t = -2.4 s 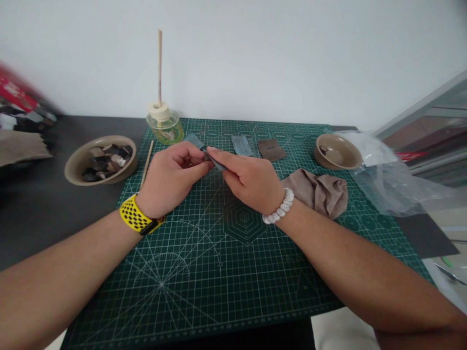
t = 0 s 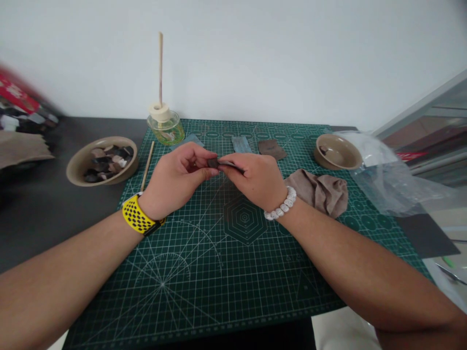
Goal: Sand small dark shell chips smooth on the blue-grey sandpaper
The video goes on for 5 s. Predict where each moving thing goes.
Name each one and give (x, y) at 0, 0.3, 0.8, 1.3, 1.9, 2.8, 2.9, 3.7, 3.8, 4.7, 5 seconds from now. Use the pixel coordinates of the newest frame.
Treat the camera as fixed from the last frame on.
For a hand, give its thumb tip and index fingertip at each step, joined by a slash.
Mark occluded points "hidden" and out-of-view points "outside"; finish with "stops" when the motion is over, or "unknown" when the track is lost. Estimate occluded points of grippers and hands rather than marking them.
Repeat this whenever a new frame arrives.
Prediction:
left hand: (216, 172)/(214, 162) (216, 169)/(214, 160) (216, 170)/(215, 161) (216, 170)/(216, 161) (215, 169)/(215, 159) (218, 167)/(212, 153) (219, 168)/(213, 155) (217, 170)/(215, 162) (217, 170)/(215, 162) (218, 170)/(217, 160) (217, 170)/(219, 162)

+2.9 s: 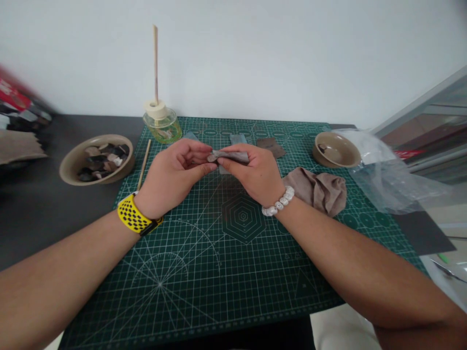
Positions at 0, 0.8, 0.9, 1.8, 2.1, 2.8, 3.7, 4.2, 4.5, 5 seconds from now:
small dark shell chip: (212, 158) (211, 161) (211, 161) (211, 162) (211, 162) (211, 163) (209, 162) (214, 171) (215, 181) (218, 180)
blue-grey sandpaper piece: (231, 157) (231, 158) (230, 159) (230, 159) (231, 159) (230, 159) (218, 191) (218, 191) (214, 188) (213, 185)
left hand: (217, 166)/(210, 153) (215, 169)/(213, 161) (215, 169)/(212, 161) (216, 169)/(215, 158) (215, 169)/(217, 161) (216, 170)/(217, 163) (213, 168)/(211, 159) (216, 179)/(210, 171) (217, 192)/(213, 180) (217, 194)/(213, 180)
right hand: (217, 160)/(212, 157) (213, 161)/(213, 160) (212, 162)/(213, 160) (212, 163)/(212, 161) (213, 162)/(213, 161) (214, 162)/(212, 161) (218, 176)/(212, 167) (213, 171)/(214, 170) (220, 183)/(219, 182) (220, 186)/(222, 179)

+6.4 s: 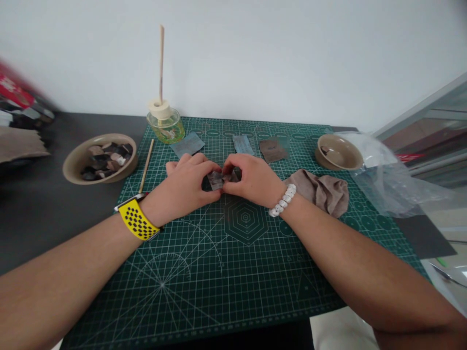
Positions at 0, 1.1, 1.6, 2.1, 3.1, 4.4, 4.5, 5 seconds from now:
small dark shell chip: (225, 178) (220, 181) (221, 176) (224, 178) (221, 179) (222, 183) (222, 181) (217, 184)
right hand: (225, 186)/(226, 180) (223, 188)/(223, 190) (225, 183)/(224, 182) (225, 185)/(226, 180) (225, 185)/(224, 184) (223, 189)/(226, 187) (224, 187)/(225, 185) (221, 188)/(220, 188)

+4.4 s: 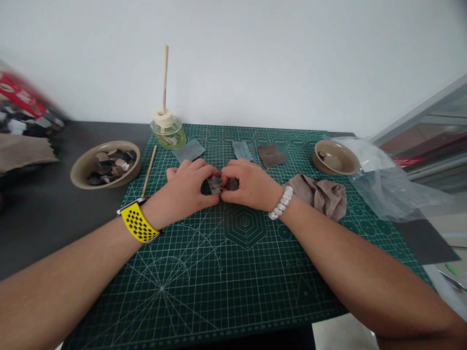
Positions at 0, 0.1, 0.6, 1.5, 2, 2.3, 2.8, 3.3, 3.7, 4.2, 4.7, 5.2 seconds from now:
small dark shell chip: (222, 188) (222, 185) (217, 188) (218, 181) (215, 175) (217, 167) (208, 165) (207, 161) (209, 161) (199, 157) hidden hidden
blue-grey sandpaper piece: (217, 185) (218, 183) (218, 184) (224, 184) (227, 177) (231, 162) (223, 167) (213, 161) (213, 158) (238, 152) (234, 154) (228, 141)
left hand: (215, 194)/(215, 183) (215, 194)/(216, 183) (217, 193)/(215, 186) (216, 186)/(216, 183) (219, 179)/(211, 177) (218, 171)/(207, 173) (213, 168)/(202, 161) (212, 167)/(205, 163) (214, 167)/(205, 165) (204, 163)/(190, 158) (209, 178)/(212, 185) (200, 166)/(194, 149)
right hand: (223, 193)/(226, 191) (223, 191)/(225, 189) (221, 192)/(220, 192) (219, 195)/(218, 175) (218, 191)/(229, 172) (222, 169)/(224, 166) (220, 170)/(203, 160) (224, 169)/(200, 154) (228, 168)/(203, 152) (241, 149)/(237, 145) (235, 153)/(237, 149) (227, 167)/(227, 138)

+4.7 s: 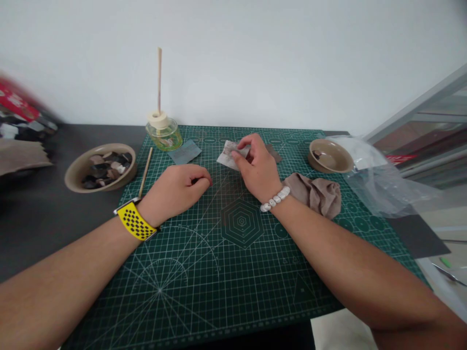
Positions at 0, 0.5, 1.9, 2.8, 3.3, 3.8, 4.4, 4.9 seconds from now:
blue-grey sandpaper piece: (231, 156) (224, 142) (206, 159) (213, 156) (215, 156) (215, 158) (219, 154) (220, 151)
blue-grey sandpaper piece: (185, 153) (185, 153) (185, 153) (185, 153) (188, 154) (188, 153) (186, 147) (199, 156)
left hand: (206, 180)/(209, 187) (196, 168)/(190, 150) (188, 163)/(175, 154) (185, 164)/(167, 157) (190, 165)/(169, 156) (190, 162)/(175, 154) (182, 156)/(176, 165) (185, 156)/(180, 162)
right hand: (231, 154)/(233, 150) (224, 168)/(223, 139) (204, 188)/(206, 167) (211, 180)/(214, 162) (209, 183)/(207, 167) (208, 184)/(202, 171) (208, 184)/(205, 164) (210, 170)/(214, 143)

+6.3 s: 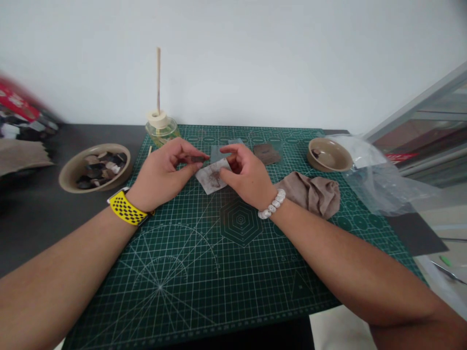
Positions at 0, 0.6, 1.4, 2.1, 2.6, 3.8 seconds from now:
small dark shell chip: (189, 154) (199, 161) hidden hidden hidden hidden
blue-grey sandpaper piece: (214, 176) (219, 162) (208, 166) stops
right hand: (219, 173)/(217, 153) (210, 168)/(211, 162) (213, 171)/(193, 163) (219, 170)/(195, 158) (220, 169)/(196, 157) (220, 169)/(196, 153)

